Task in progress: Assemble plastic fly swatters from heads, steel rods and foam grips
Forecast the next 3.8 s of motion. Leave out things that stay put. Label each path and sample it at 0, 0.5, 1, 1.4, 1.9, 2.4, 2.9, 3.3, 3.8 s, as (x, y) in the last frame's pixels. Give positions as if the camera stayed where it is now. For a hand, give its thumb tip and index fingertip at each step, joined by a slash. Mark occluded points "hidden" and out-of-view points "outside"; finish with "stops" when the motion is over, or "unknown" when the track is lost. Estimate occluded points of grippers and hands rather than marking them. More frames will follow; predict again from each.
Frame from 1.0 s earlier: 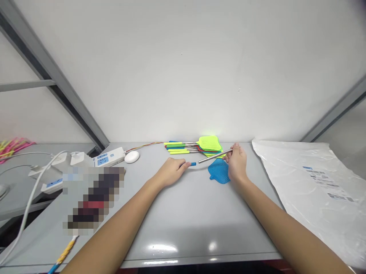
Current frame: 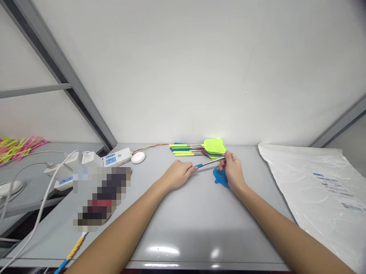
telescopic steel rod: (213, 161) (207, 164) (203, 169) (203, 170) (212, 165) (211, 167) (209, 169) stops
blue foam grip: (197, 167) (190, 170) (188, 173) (185, 172) (200, 163) (198, 164) (197, 166) (197, 169) (196, 170)
left hand: (198, 168)/(190, 176) (199, 170)/(192, 175) (196, 168)/(187, 175) (175, 147)/(185, 161) (190, 157)/(188, 169) (189, 155)/(186, 167) (194, 162)/(188, 172) (194, 165)/(190, 175) (195, 167)/(190, 178)
right hand: (227, 151)/(223, 157) (214, 157)/(213, 161) (207, 167)/(218, 173) (209, 171)/(210, 173) (214, 165)/(215, 172) (212, 167)/(214, 175) (211, 169)/(212, 175) (209, 171)/(211, 178) (209, 172)/(211, 179)

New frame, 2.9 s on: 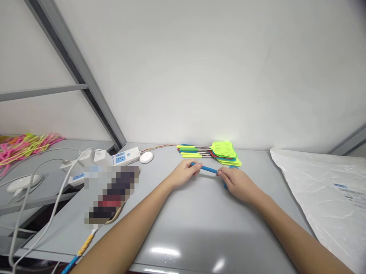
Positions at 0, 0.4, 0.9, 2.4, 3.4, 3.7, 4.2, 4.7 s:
telescopic steel rod: (218, 173) (217, 175) (218, 176) (211, 188) (208, 186) (207, 186) (208, 187) (210, 185)
blue foam grip: (206, 168) (205, 172) (205, 172) (195, 184) (192, 183) stops
left hand: (203, 164)/(197, 174) (203, 167)/(198, 178) (205, 170)/(199, 181) (180, 147)/(198, 164) (180, 147)/(200, 163) (178, 148)/(199, 164) stops
right hand: (220, 172)/(221, 179) (219, 175)/(220, 181) (218, 175)/(220, 183) (205, 191)/(204, 185) (209, 188)/(214, 194) (210, 188)/(213, 194) (208, 189)/(212, 194) (211, 187)/(206, 187)

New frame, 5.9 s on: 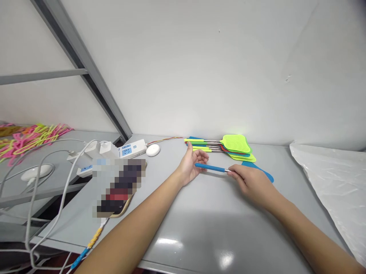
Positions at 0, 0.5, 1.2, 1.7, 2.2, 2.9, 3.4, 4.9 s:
blue plastic swatter head: (258, 172) (258, 172) (258, 172) (258, 172) (257, 175) (251, 183) (251, 175) (249, 172)
telescopic steel rod: (228, 171) (240, 162) (230, 171) (225, 169) (214, 169) (216, 174) (216, 175) (218, 171)
blue foam grip: (210, 167) (224, 158) (222, 169) hidden hidden (179, 167) (178, 169) (179, 172)
left hand: (189, 141)/(207, 156) (210, 151)/(209, 161) (221, 166)/(218, 168) (219, 168)/(209, 173) (218, 168)/(200, 175) (222, 174)/(202, 181) (221, 176)/(203, 182) (220, 171)/(206, 179)
right hand: (231, 171)/(230, 176) (243, 162)/(244, 172) (230, 172)/(229, 176) (236, 168)/(232, 170) (237, 184)/(236, 170) (235, 176)/(229, 175) (230, 179)/(227, 174) (236, 174)/(238, 178)

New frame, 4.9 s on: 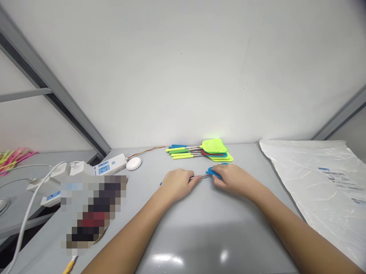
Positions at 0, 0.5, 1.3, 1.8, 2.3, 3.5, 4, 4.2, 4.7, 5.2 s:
blue plastic swatter head: (216, 174) (215, 174) (208, 174) (204, 176) (203, 177) (212, 173) (222, 198) (225, 199) (234, 199) (230, 171)
telescopic steel rod: (199, 176) (196, 174) (198, 175) (199, 176) (199, 177) (197, 172) (207, 182) (208, 183) (210, 185) (206, 173)
blue foam grip: (161, 183) hidden hidden (156, 183) (158, 183) (161, 172) (173, 169) (174, 166) (176, 169) (167, 174)
left hand: (200, 176)/(190, 185) (197, 171)/(184, 183) (199, 174)/(189, 186) (198, 176)/(187, 185) (200, 177)/(189, 184) (197, 174)/(191, 175) (206, 183)/(198, 182) (207, 183)/(200, 182) (209, 184)/(203, 185) (204, 175)/(201, 175)
right hand: (215, 177)/(218, 179) (216, 175)/(216, 176) (214, 175)/(211, 176) (213, 177)/(207, 177) (213, 177)/(206, 176) (211, 177)/(214, 152) (215, 186)/(217, 184) (216, 188)/(218, 189) (218, 189)/(222, 190) (216, 170)/(215, 158)

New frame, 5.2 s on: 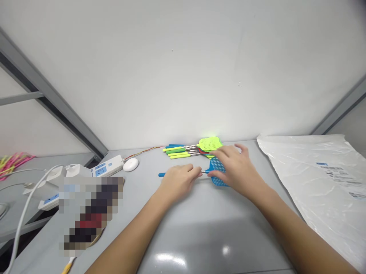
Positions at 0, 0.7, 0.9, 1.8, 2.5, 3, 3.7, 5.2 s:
blue plastic swatter head: (219, 171) (223, 160) (224, 160) (214, 166) (177, 149) (169, 147) (153, 145) (139, 143)
telescopic steel rod: (202, 173) (199, 174) (201, 174) (195, 176) (187, 174) (190, 168) (186, 163) (180, 159)
blue foam grip: (163, 175) (161, 192) (162, 193) hidden (195, 202) (197, 175) (203, 173) (208, 172)
left hand: (200, 175)/(197, 175) (201, 174)/(202, 182) (203, 174)/(203, 182) (205, 177)/(204, 184) (183, 159)/(185, 162) (184, 158)/(190, 160) (171, 152)/(177, 153) (178, 155)/(182, 156)
right hand: (212, 169)/(211, 157) (219, 159)/(217, 158) (220, 159)/(218, 159) (211, 164)/(210, 161) (192, 177)/(192, 176) (195, 176)/(191, 179) (201, 174)/(201, 179) (201, 170)/(204, 178)

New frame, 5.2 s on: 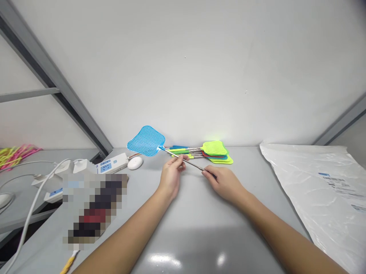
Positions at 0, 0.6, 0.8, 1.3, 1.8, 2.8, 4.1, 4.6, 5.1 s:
blue plastic swatter head: (147, 142) (145, 142) (132, 137) (127, 152) (114, 147) (75, 178) (28, 190) (30, 187) (34, 167)
telescopic steel rod: (185, 160) (182, 159) (179, 158) (179, 163) (179, 158) (166, 172) (168, 175) (168, 167) (171, 177)
blue foam grip: (212, 174) (212, 174) (212, 174) hidden hidden hidden (247, 168) (260, 153) (280, 182)
left hand: (183, 155)/(187, 157) (197, 163)/(203, 166) (184, 157)/(193, 161) (201, 165)/(205, 167) (188, 157)/(193, 156) (205, 169)/(208, 171) (206, 170)/(210, 170) (196, 163)/(199, 162) (210, 177)/(212, 189)
right hand: (205, 172)/(207, 180) (205, 172)/(208, 180) (205, 172)/(209, 179) (208, 173)/(216, 179) (216, 168)/(227, 175) (214, 173)/(222, 176) (215, 172)/(217, 178) (223, 162)/(222, 164) (238, 181)/(238, 186)

